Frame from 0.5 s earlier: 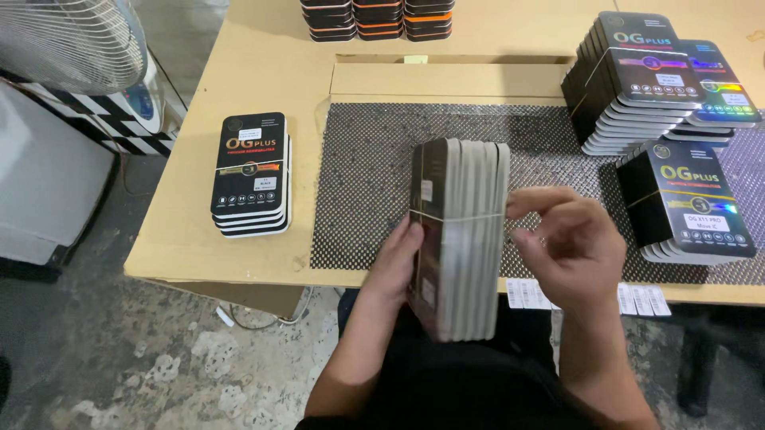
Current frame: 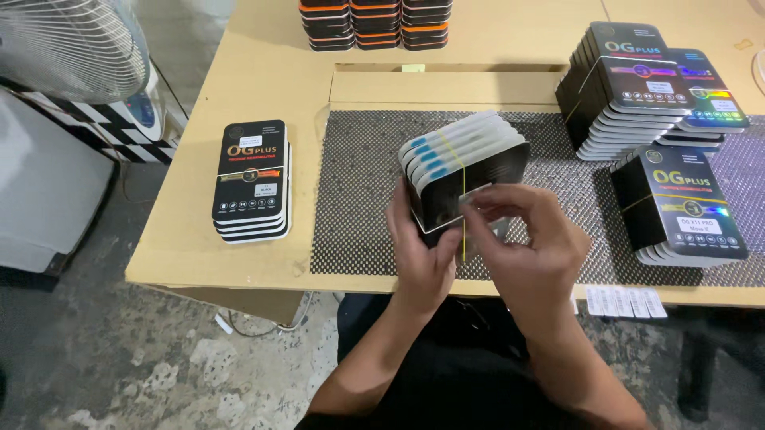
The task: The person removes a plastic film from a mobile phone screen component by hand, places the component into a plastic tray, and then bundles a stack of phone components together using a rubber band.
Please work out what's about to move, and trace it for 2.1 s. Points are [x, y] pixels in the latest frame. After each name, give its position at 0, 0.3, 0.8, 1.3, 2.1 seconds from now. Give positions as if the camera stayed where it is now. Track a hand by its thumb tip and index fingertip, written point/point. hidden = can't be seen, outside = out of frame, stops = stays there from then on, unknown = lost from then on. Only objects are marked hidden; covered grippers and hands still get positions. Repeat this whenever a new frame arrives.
banded stack of black OG Plus screen protector packs: [464, 177] [454, 169] [435, 185] [398, 191] [474, 245]
yellow rubber band: [464, 197] [458, 167] [505, 146] [423, 177] [339, 210]
left hand: [453, 231]/[400, 181] [447, 230]/[393, 191] [438, 218]/[380, 180] [375, 203]/[356, 181] [437, 246]/[434, 207]
right hand: [464, 203]/[483, 196] [466, 201]/[492, 203] [521, 142]/[520, 144] [509, 193]/[512, 190] [344, 194]/[343, 191]

